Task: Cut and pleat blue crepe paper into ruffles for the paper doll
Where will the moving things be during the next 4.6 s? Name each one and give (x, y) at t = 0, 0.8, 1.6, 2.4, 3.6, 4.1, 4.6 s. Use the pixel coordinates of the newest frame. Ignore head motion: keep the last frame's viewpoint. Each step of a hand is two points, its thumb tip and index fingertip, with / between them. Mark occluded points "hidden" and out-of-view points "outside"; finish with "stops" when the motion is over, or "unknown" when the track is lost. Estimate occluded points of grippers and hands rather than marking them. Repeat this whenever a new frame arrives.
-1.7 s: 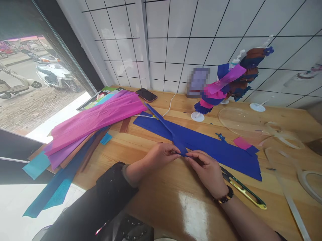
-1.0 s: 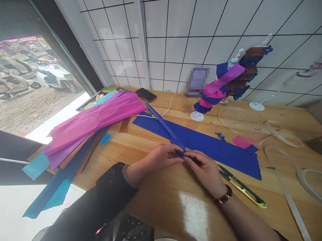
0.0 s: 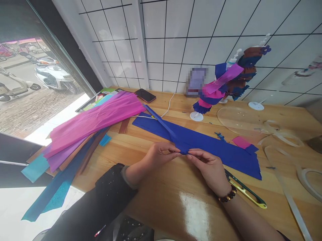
left hand: (180, 155)/(181, 153) (181, 154)/(180, 144) (181, 156)/(182, 139) (179, 154)/(182, 151) stops

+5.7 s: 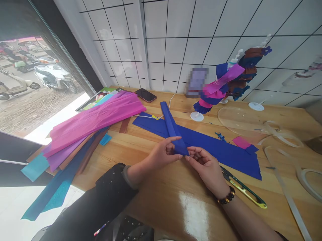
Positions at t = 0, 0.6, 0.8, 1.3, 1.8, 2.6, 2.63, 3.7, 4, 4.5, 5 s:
narrow blue crepe paper strip: (172, 128) (172, 128) (172, 128) (172, 129) (168, 130) (171, 126) (172, 126) (175, 125) (175, 124) (176, 125) (178, 124)
left hand: (184, 158)/(182, 138) (183, 157)/(180, 137) (183, 157)/(181, 139) (181, 153)/(183, 141) (185, 160)/(184, 143) (183, 151)/(185, 144) (183, 150)/(185, 143) (183, 149)/(186, 148) stops
right hand: (186, 157)/(187, 150) (187, 157)/(188, 148) (187, 157)/(186, 149) (186, 159)/(185, 149) (187, 157)/(186, 149) (189, 152)/(186, 147) stops

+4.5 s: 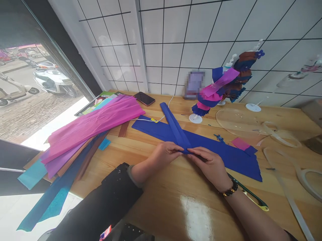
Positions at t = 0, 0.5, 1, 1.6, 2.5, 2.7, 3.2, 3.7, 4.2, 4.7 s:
left hand: (182, 153)/(184, 151) (181, 153)/(185, 153) (182, 154)/(184, 152) (184, 154)/(184, 151) (184, 154)/(182, 153) (184, 155)/(183, 151) (185, 156)/(184, 140) (185, 156)/(185, 144) (184, 155)/(185, 153) (184, 155)/(185, 153)

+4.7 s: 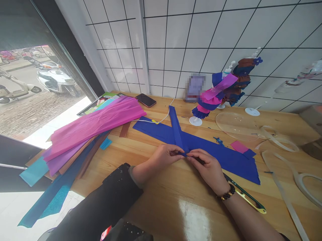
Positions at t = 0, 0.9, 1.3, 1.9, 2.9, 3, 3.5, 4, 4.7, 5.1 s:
left hand: (184, 157)/(185, 154) (184, 155)/(182, 154) (184, 155)/(182, 154) (185, 158)/(184, 141) (184, 157)/(183, 142) (184, 157)/(183, 143) (183, 155)/(184, 151) (184, 155)/(184, 153) stops

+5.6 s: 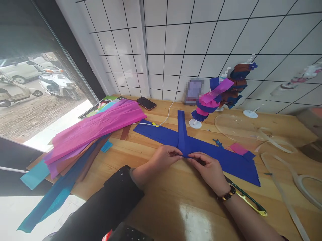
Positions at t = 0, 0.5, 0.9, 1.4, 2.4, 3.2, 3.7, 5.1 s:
left hand: (182, 157)/(183, 156) (184, 158)/(184, 153) (185, 158)/(183, 156) (185, 158)/(184, 154) (185, 160)/(185, 143) (184, 157)/(185, 155) stops

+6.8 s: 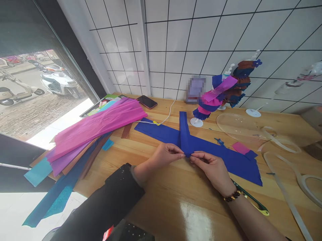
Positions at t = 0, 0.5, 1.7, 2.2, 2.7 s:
left hand: (185, 156)/(184, 155) (185, 156)/(184, 146) (184, 159)/(184, 143) stops
right hand: (191, 158)/(191, 157) (191, 157)/(193, 154) (188, 158)/(186, 154) stops

